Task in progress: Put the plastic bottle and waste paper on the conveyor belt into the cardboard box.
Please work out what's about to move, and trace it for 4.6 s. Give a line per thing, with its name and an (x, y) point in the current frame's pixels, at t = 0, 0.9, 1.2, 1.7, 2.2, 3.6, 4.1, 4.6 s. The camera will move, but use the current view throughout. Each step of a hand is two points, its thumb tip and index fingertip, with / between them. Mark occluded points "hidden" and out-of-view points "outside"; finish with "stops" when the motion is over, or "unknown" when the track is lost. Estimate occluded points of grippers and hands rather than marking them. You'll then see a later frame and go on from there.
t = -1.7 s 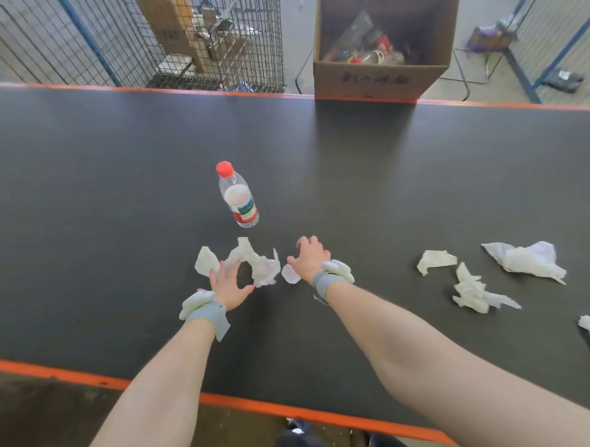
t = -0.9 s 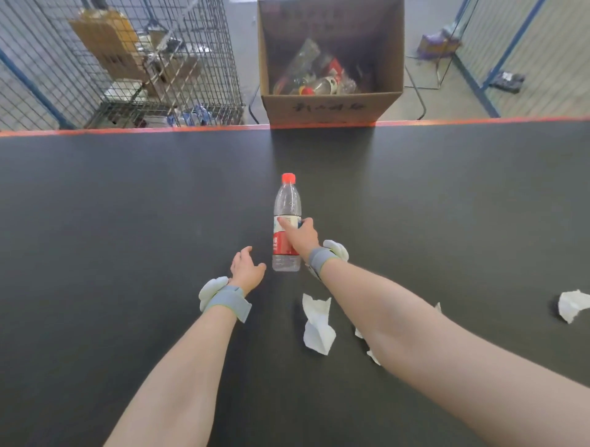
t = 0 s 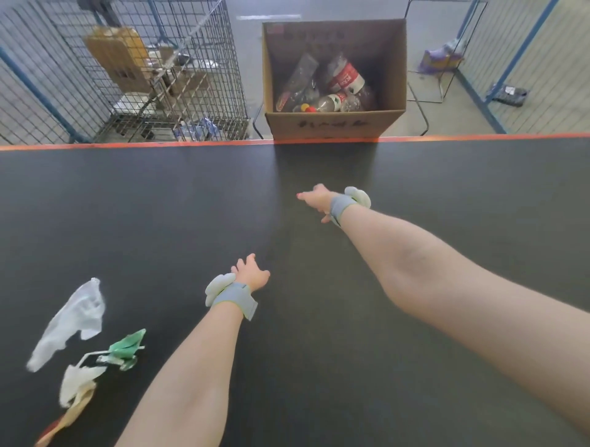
green-label water bottle: hidden hidden hidden hidden outside (196, 310) (294, 233) (324, 91)
crumpled tan paper: hidden hidden outside outside outside (462, 424) (462, 424) hidden
left hand: (264, 272)/(249, 255) (225, 390)/(234, 347) (270, 399)/(244, 336) outside/(153, 400) (195, 420)/(207, 379) (163, 390)/(159, 374) (238, 273)/(233, 262) (255, 236)/(250, 227)
right hand: (295, 195)/(314, 193) (291, 375)/(278, 368) (271, 357)/(280, 318) (278, 405)/(274, 368) (248, 435)/(225, 387) (183, 355)/(205, 317) (271, 228)/(300, 237) (295, 124)/(301, 131)

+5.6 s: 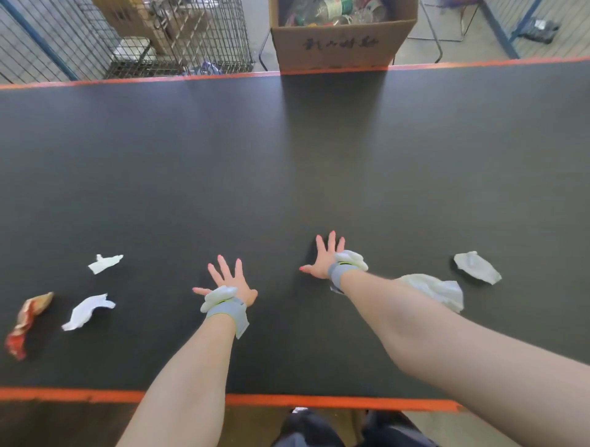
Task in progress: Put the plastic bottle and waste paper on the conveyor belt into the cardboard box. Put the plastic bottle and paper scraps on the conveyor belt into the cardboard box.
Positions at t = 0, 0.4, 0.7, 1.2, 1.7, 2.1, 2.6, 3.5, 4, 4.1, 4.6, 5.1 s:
square clear bottle with white cap: hidden hidden hidden hidden hidden outside outside (178, 251) (254, 189) (269, 151) (306, 16) (306, 16)
twisted red and brown paper wrapper: (27, 323) (27, 323) (124, 351) (214, 288) (285, 289) (331, 252) (331, 252) hidden hidden hidden hidden hidden
left hand: (250, 291)/(236, 260) (218, 310)/(214, 273) (208, 325)/(168, 300) (216, 303)/(217, 259) (239, 295)/(250, 261) (229, 294)/(212, 263) (195, 287)/(170, 256) (210, 275)/(186, 241) (267, 190)/(249, 191) (279, 151)/(266, 160) (320, 17)/(293, 24) (298, 109)/(272, 104)
right hand: (301, 271)/(320, 239) (271, 280)/(278, 242) (233, 330)/(220, 268) (276, 276)/(268, 250) (302, 277)/(298, 246) (271, 266)/(274, 243) (243, 266)/(254, 237) (280, 246)/(282, 222) (312, 194)/(314, 172) (322, 163)/(324, 143) (325, 58)/(336, 41) (319, 100)/(326, 80)

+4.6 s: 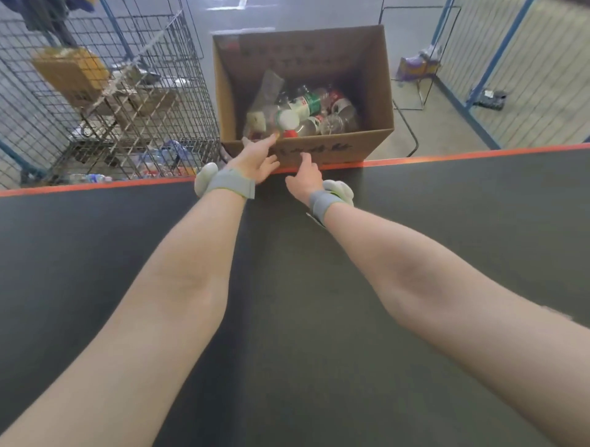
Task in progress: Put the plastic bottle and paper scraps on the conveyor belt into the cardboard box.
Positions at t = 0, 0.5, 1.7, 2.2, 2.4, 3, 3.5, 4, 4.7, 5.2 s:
blue-label water bottle: hidden hidden hidden hidden hidden hidden outside outside outside (275, 196)
left hand: (281, 139)/(250, 141) (259, 249)/(226, 236) outside outside outside outside outside outside outside (210, 322)/(180, 291)
right hand: (292, 179)/(304, 157) (285, 243)/(294, 211) outside outside outside outside outside outside outside/(207, 440) (249, 203)/(285, 216)

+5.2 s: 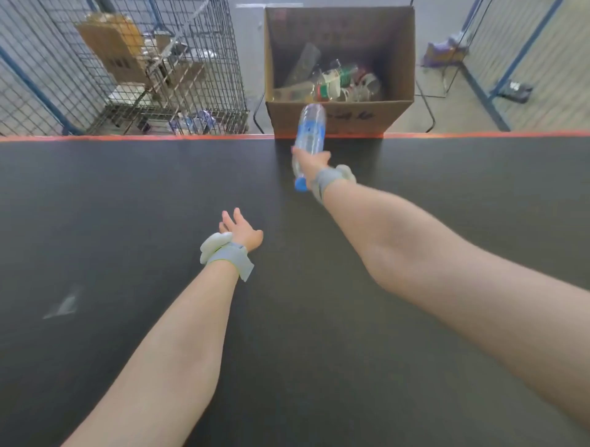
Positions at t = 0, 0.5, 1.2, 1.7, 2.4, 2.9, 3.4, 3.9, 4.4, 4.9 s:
blue-label water bottle: (309, 144) (366, 79) stops
purple-label plastic bottle: hidden hidden hidden hidden hidden hidden outside outside (190, 366) (260, 253)
torn white paper strips: hidden hidden outside outside (229, 405) (292, 398) (353, 373) (395, 372) stops
left hand: (256, 232)/(232, 209) (280, 207)/(264, 188) (280, 271)/(262, 242) (244, 402)/(237, 361) (223, 402)/(229, 375) (243, 424)/(230, 379) (222, 426)/(211, 383) (171, 430)/(156, 378) (185, 407)/(163, 363) (271, 245)/(267, 255)
right hand: (293, 142)/(317, 159) (329, 90)/(352, 88) (305, 205)/(327, 188) (308, 379)/(334, 326) (262, 435)/(260, 357) (305, 405)/(299, 365) (318, 385)/(317, 354) (277, 379)/(272, 333) (282, 375)/(271, 327) (325, 290)/(325, 252)

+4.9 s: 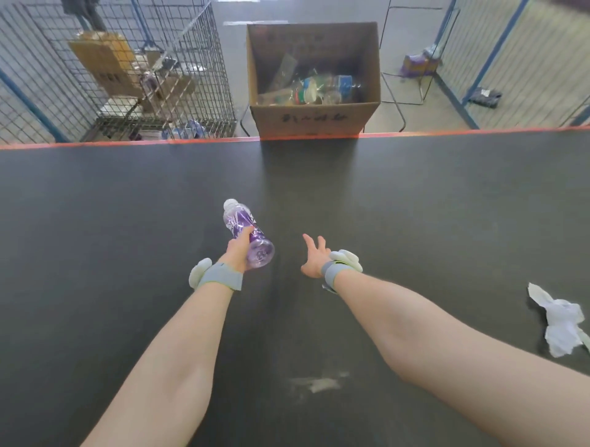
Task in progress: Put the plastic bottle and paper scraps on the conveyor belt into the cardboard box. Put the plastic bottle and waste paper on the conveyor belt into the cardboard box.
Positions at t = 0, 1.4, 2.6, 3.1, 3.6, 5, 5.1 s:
purple-label plastic bottle: (247, 233) (299, 81) stops
square clear bottle with white cap and green neck: hidden hidden outside (117, 375) (200, 318) (274, 71) (269, 73)
left hand: (257, 227)/(255, 239) (269, 263)/(243, 251) (223, 407)/(205, 378) (120, 398)/(118, 392) (181, 361)/(166, 337) (266, 205)/(254, 192) (261, 207)/(249, 193)
right hand: (307, 267)/(306, 235) (298, 272)/(301, 238) (276, 386)/(277, 342) (169, 412)/(181, 335) (180, 342)/(207, 316) (270, 81)/(283, 68) (271, 88)/(275, 67)

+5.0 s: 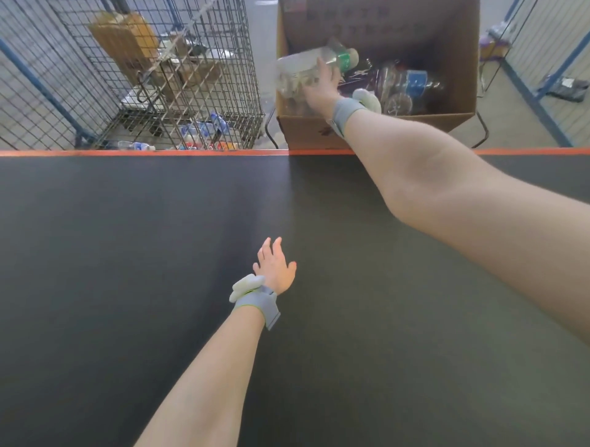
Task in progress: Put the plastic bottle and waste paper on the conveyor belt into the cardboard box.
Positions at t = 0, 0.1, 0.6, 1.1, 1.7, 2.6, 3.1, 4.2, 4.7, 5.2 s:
square clear bottle with white cap and green neck: (313, 68) (306, 70) (301, 84) (294, 92) stops
left hand: (291, 260)/(276, 237) (285, 260)/(270, 238) (285, 269)/(270, 246) (286, 301)/(265, 271) outside/(226, 429) outside outside outside outside outside
right hand: (307, 85)/(328, 64) (308, 93)/(316, 62) (313, 119)/(316, 90) (304, 167)/(318, 149) (311, 425)/(322, 370) outside outside outside outside/(259, 440) outside

